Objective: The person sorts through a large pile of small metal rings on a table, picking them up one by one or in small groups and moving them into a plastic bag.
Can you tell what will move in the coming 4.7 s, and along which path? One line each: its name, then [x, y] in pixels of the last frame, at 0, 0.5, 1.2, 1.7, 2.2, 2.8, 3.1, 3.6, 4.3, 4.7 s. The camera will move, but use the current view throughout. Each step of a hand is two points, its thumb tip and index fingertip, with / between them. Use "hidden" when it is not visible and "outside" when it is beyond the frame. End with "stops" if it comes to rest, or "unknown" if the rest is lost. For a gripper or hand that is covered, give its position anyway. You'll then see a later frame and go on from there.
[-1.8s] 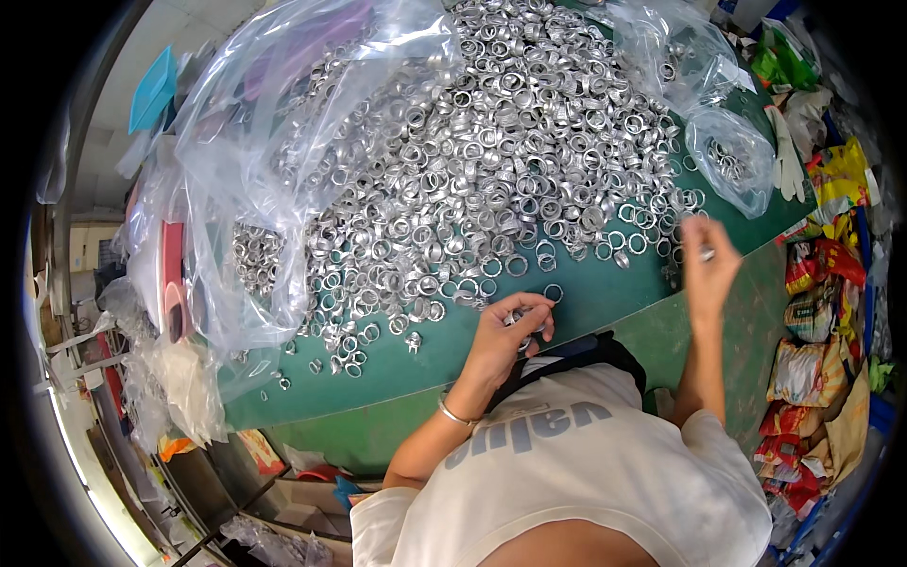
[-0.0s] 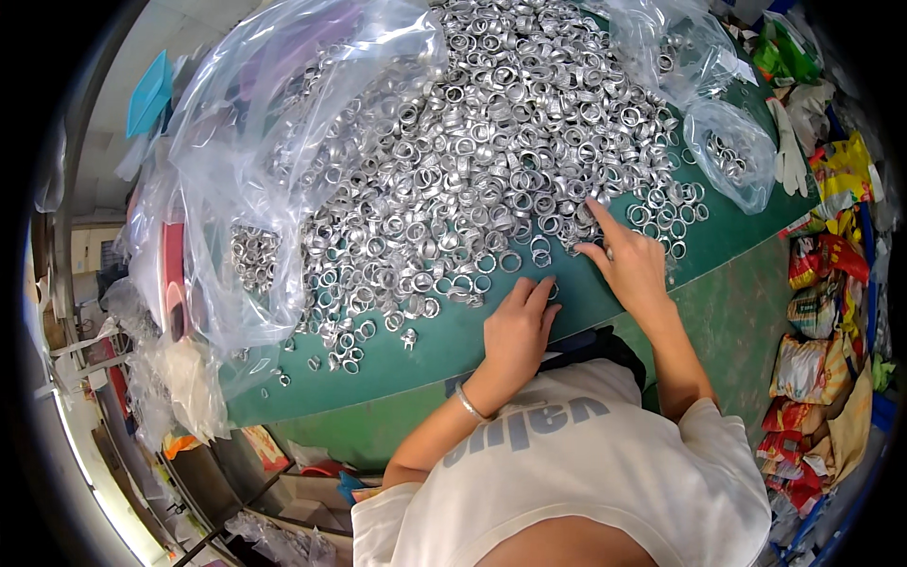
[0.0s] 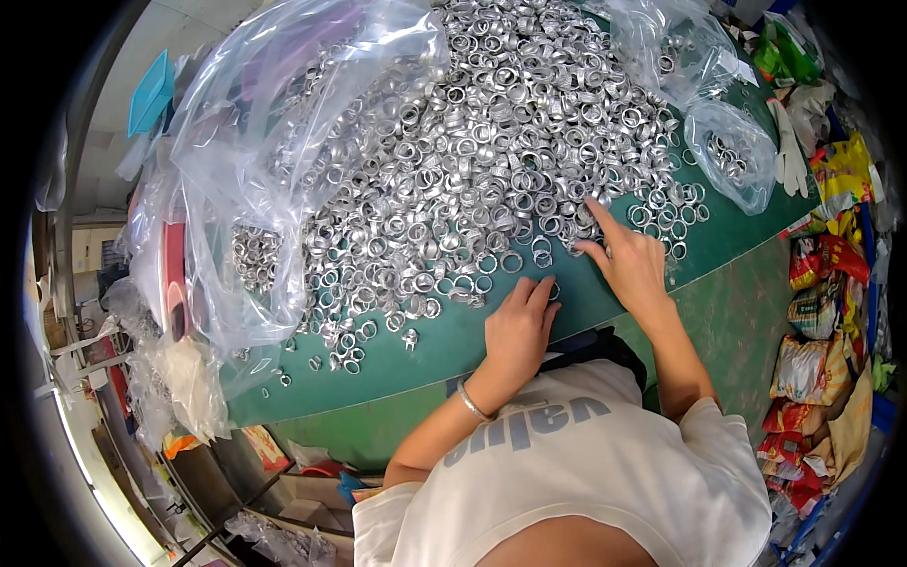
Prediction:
handful of silver rings: hidden hidden hidden hidden [539, 256] [536, 274] [528, 279] [526, 286] stops
silver metal ring: hidden hidden [572, 248] [586, 234] [596, 251] [587, 273] [580, 272] stops
small bunch of silver rings: hidden hidden hidden [614, 256] [613, 253] [612, 277] [621, 281] [619, 280] [622, 280] [613, 282]
left hand: [552, 305]/[551, 282] [548, 284]/[544, 261] [531, 287]/[529, 268] [553, 263]/[551, 244] [552, 244]/[551, 237] [571, 274]/[573, 266] [563, 276]/[568, 270] [564, 284]/[572, 274] [569, 292]/[577, 268] [566, 285]/[572, 264]
right hand: [584, 243]/[593, 206] [587, 253]/[592, 244] [569, 256]/[579, 240] [606, 229]/[584, 235] [588, 258]/[586, 254] [578, 284]/[580, 277] [584, 284]/[589, 271] [590, 279]/[585, 280] [591, 278]/[581, 262] [586, 286]/[579, 265]

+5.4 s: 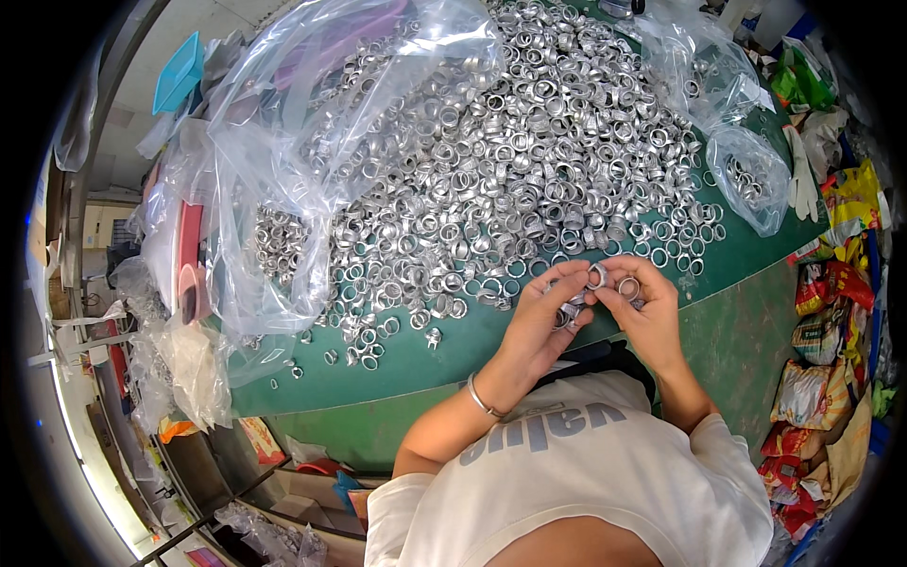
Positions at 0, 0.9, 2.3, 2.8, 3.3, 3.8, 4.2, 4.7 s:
handful of silver rings: [568, 310] [538, 293] [550, 294] [549, 299] [549, 309] [546, 313] [554, 317] [558, 331]
silver metal ring: hidden [579, 283] [592, 287] [761, 185] hidden hidden hidden hidden
small bunch of silver rings: [629, 289] [652, 279] hidden hidden [654, 249] [676, 250] [648, 262] [657, 250]
left hand: [578, 273]/[587, 265] [571, 279]/[575, 268] [579, 280]/[582, 270] [578, 286]/[584, 279] [580, 302]/[586, 292] [577, 302]/[580, 306] [547, 274]/[572, 282] [571, 295]/[579, 300]
right hand: [598, 291]/[601, 267] [626, 272]/[630, 257] [596, 284]/[591, 275] [759, 182]/[763, 181] [636, 246]/[645, 227] [650, 238]/[655, 236] [630, 258]/[630, 249] [644, 247]/[651, 242]

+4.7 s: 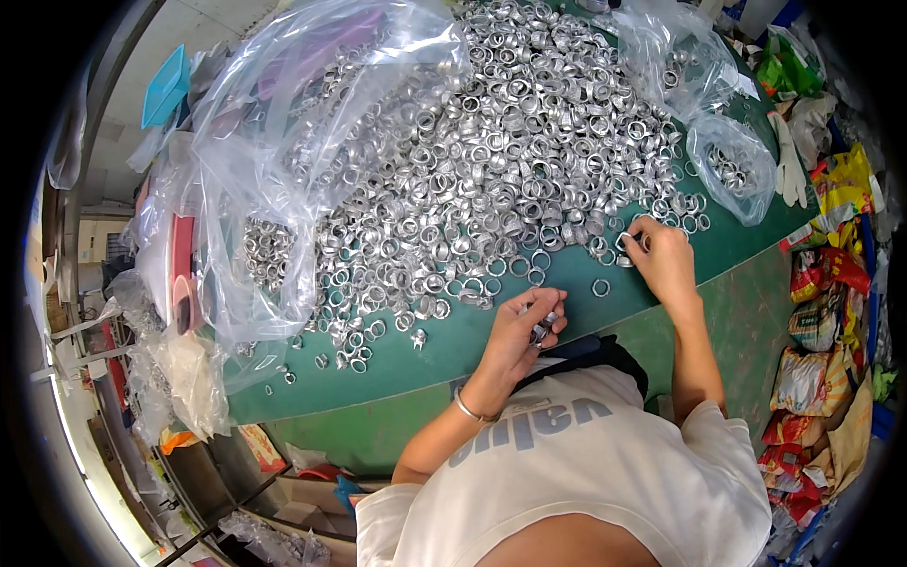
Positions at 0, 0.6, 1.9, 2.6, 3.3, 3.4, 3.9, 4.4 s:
handful of silver rings: [541, 327] [544, 323] [547, 307] [542, 313] [545, 301] [545, 307] [503, 281] [315, 109]
small bunch of silver rings: [641, 242] [658, 235] [583, 280] hidden hidden hidden hidden hidden
left hand: [552, 291]/[561, 296] [543, 285]/[564, 281] [523, 275]/[566, 264] [510, 270]/[562, 260] [515, 270]/[559, 259] [531, 276]/[555, 269] [484, 251]/[487, 237] [276, 109]/[288, 91]
right hand: [627, 240]/[634, 234] [635, 230]/[638, 220] [585, 294]/[562, 260] [562, 310]/[550, 284] [580, 267]/[559, 259] [566, 284]/[551, 269] [566, 259]/[543, 246] [549, 278]/[537, 278]

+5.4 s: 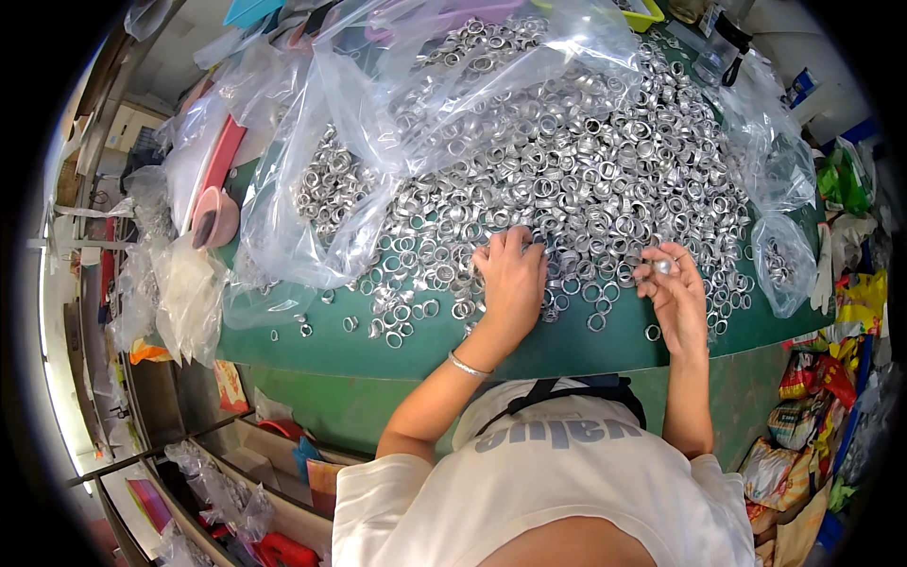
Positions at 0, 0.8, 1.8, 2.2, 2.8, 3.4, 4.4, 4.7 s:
few silver rings: [662, 266] hidden [690, 244] [669, 198] [673, 213] [663, 248] [682, 239] [688, 236]
left hand: [541, 261]/[541, 246] [575, 240]/[571, 211] [541, 218]/[542, 195] [575, 182]/[572, 172] [544, 204]/[544, 187] [590, 249]/[593, 229] [582, 251]/[583, 229] [571, 254]/[573, 231]
right hand: [660, 262]/[659, 249] [631, 237]/[639, 226] [700, 220]/[686, 198] [645, 186]/[639, 177] [650, 202]/[656, 203] [659, 245]/[655, 245] [642, 231]/[655, 233] [674, 239]/[668, 232]

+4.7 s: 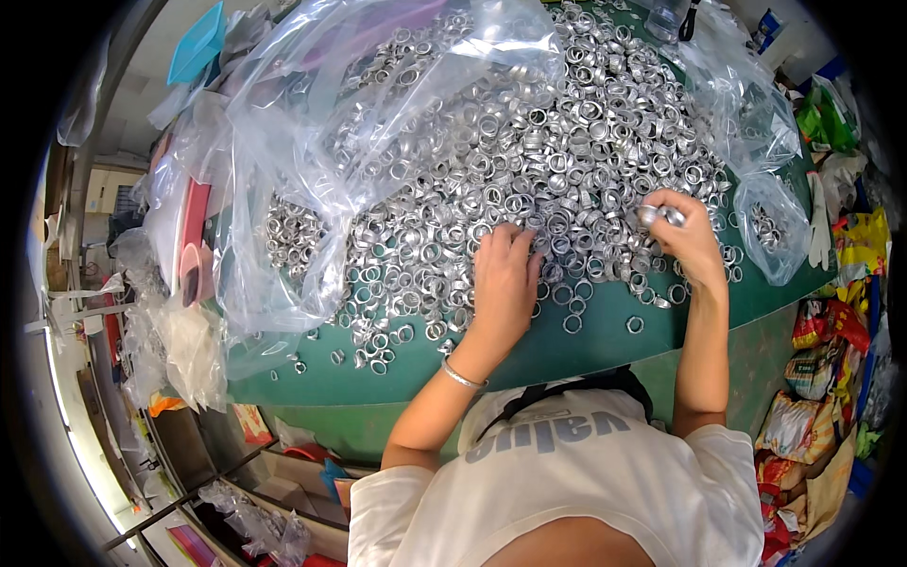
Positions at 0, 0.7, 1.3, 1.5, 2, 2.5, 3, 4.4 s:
second handful of silver rings: hidden [503, 264] [513, 262] [522, 266] [537, 274] [524, 277] [530, 277] [529, 345]
few silver rings: [662, 215] [646, 236] [629, 256] [654, 256] [650, 266] [670, 255] [617, 280] hidden
left hand: [536, 257]/[534, 232] [520, 257]/[522, 249] [517, 265]/[529, 243] [479, 247]/[487, 223] [538, 285]/[534, 257] [535, 284]/[536, 264] [510, 267]/[528, 258] [537, 311]/[548, 309]
right hand: [646, 221]/[639, 214] [600, 233]/[599, 230] [630, 233]/[603, 222] [661, 221]/[641, 211] [620, 257]/[622, 237] [649, 241]/[653, 228] [587, 278]/[577, 269] [519, 226]/[511, 210]

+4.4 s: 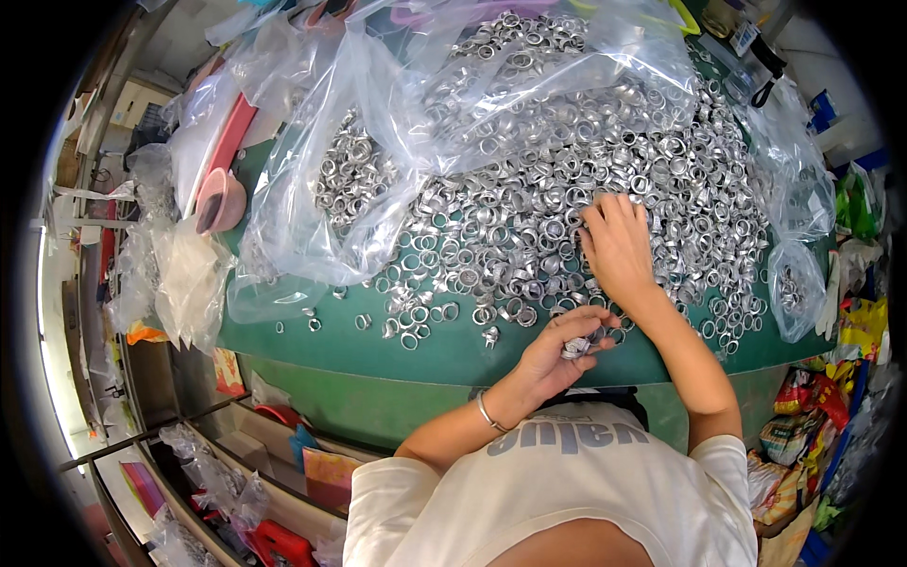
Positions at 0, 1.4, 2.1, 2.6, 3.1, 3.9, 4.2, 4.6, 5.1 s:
second handful of silver rings: [575, 347] [554, 399] [550, 393] stops
small cluster of silver rings: hidden [618, 253] hidden hidden [658, 269] [646, 262] [673, 252] [667, 257] [661, 265]
left hand: [591, 316]/[600, 317] [577, 363]/[590, 371] [575, 373]/[586, 357] [574, 367]/[585, 353] stops
right hand: [584, 232]/[583, 215] [613, 259]/[613, 249] [615, 258]/[615, 274] [567, 291]/[568, 275] [665, 245]/[651, 249] [623, 250]/[625, 244] [693, 239]/[673, 233] [596, 261]/[600, 256] [686, 239]/[667, 253]

